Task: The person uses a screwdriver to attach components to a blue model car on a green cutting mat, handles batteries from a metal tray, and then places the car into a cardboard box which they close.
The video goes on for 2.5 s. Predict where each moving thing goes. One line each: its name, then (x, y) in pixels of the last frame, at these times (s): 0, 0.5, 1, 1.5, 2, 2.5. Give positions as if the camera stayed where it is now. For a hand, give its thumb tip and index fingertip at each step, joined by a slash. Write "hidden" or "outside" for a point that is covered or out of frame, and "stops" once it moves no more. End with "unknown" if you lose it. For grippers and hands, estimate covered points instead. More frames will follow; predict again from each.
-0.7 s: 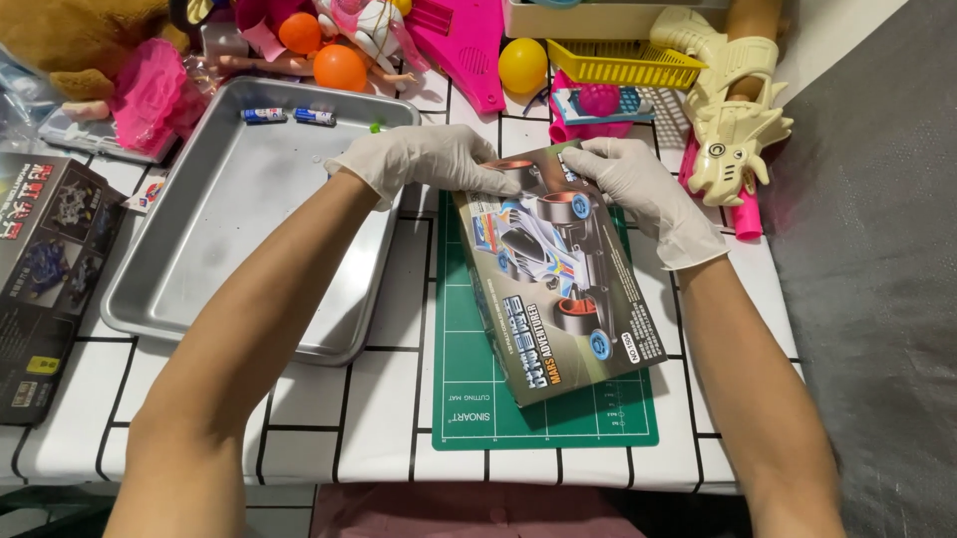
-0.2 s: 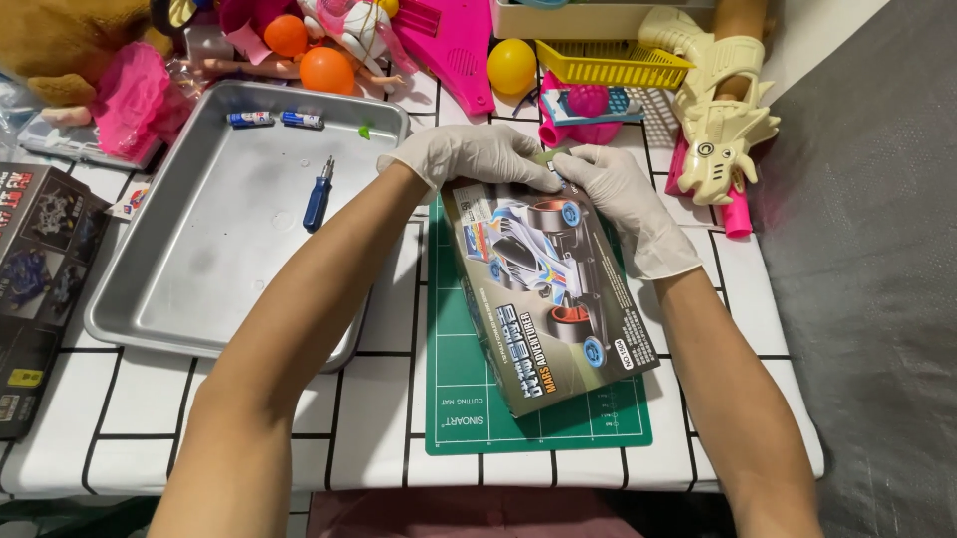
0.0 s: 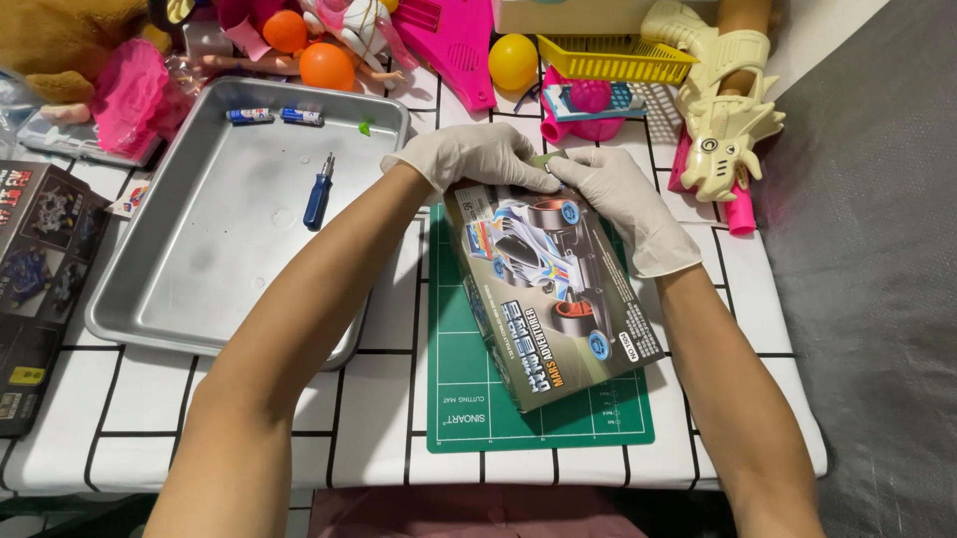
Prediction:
Mars Adventurer toy car cardboard box: (555, 281) (556, 280) (541, 284) (531, 259) (500, 221) (495, 223)
left hand: (561, 205)/(539, 190) (544, 246)/(520, 183) (515, 319)/(448, 258) (483, 274)/(460, 231) (452, 209)/(452, 179) (435, 226)/(451, 211)
right hand: (540, 165)/(542, 173) (542, 170)/(548, 154) (558, 255)/(579, 224) (567, 243)/(574, 216) (558, 229)/(559, 182) (559, 232)/(559, 185)

